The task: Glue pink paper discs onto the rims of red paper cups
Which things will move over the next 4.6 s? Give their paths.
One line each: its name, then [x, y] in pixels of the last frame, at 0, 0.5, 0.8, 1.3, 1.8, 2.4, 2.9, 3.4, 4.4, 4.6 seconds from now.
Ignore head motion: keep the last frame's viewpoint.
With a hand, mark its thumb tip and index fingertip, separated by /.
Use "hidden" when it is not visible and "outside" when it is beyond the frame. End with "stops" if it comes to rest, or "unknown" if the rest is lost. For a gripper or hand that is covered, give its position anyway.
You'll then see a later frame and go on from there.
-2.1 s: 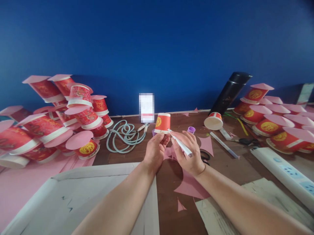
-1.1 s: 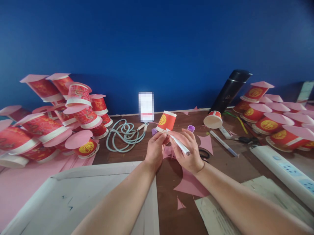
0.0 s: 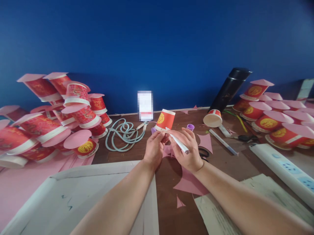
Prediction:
left hand: [166, 132]/[165, 132] [164, 132]/[164, 132] [162, 131]/[163, 130] [160, 131]/[161, 130] [160, 131]/[160, 129] [161, 131]/[162, 131] [162, 131]/[163, 130] [161, 131]/[161, 131] [159, 131]/[158, 130] [158, 130]/[158, 130]

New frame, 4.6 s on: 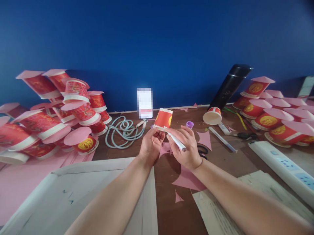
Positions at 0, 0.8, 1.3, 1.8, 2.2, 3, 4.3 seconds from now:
red paper cup with gold emblem: [163, 119] [162, 119] [162, 120] [162, 120] [160, 119] [161, 120] [138, 119]
white glue pen: [176, 141] [177, 141] [177, 140] [177, 141] [181, 134] [180, 131] [148, 109]
left hand: [157, 128]/[157, 127] [156, 128]/[156, 127] [156, 128]/[155, 127] [155, 128]/[155, 127] [155, 127]/[154, 126] [165, 130]/[167, 128] [145, 126]/[146, 124]
right hand: [170, 137]/[165, 130] [170, 138]/[166, 130] [171, 138]/[166, 130] [171, 138]/[166, 130] [174, 131]/[173, 127] [171, 129]/[171, 126] [150, 118]/[142, 108]

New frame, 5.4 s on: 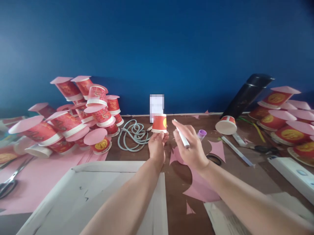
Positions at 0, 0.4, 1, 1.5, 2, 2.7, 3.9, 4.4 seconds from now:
red paper cup with gold emblem: [159, 123] [167, 124] stops
white glue pen: [182, 135] [186, 147] [185, 144] [185, 144] [186, 144] [185, 144] [187, 145] [188, 148]
left hand: [164, 132]/[164, 132] [169, 134]/[169, 135] [171, 135]/[171, 136] [173, 136]/[173, 136] [174, 136]/[174, 136] [173, 135]/[174, 136] [171, 133]/[171, 136] [170, 133]/[171, 135]
right hand: [177, 134]/[173, 122] [179, 144]/[175, 136] stops

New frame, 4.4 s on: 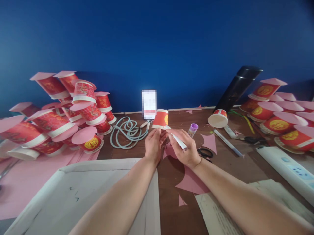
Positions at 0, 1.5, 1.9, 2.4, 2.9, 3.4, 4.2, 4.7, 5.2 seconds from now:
white glue pen: [179, 142] [180, 134] [183, 140] [183, 139] stops
right hand: [172, 138]/[167, 131] [176, 136]/[171, 125] [175, 136]/[172, 127] [175, 135]/[172, 132] [175, 134]/[173, 131] [175, 134]/[173, 133] [176, 134]/[173, 131] [175, 134]/[173, 133] [175, 134]/[173, 133]

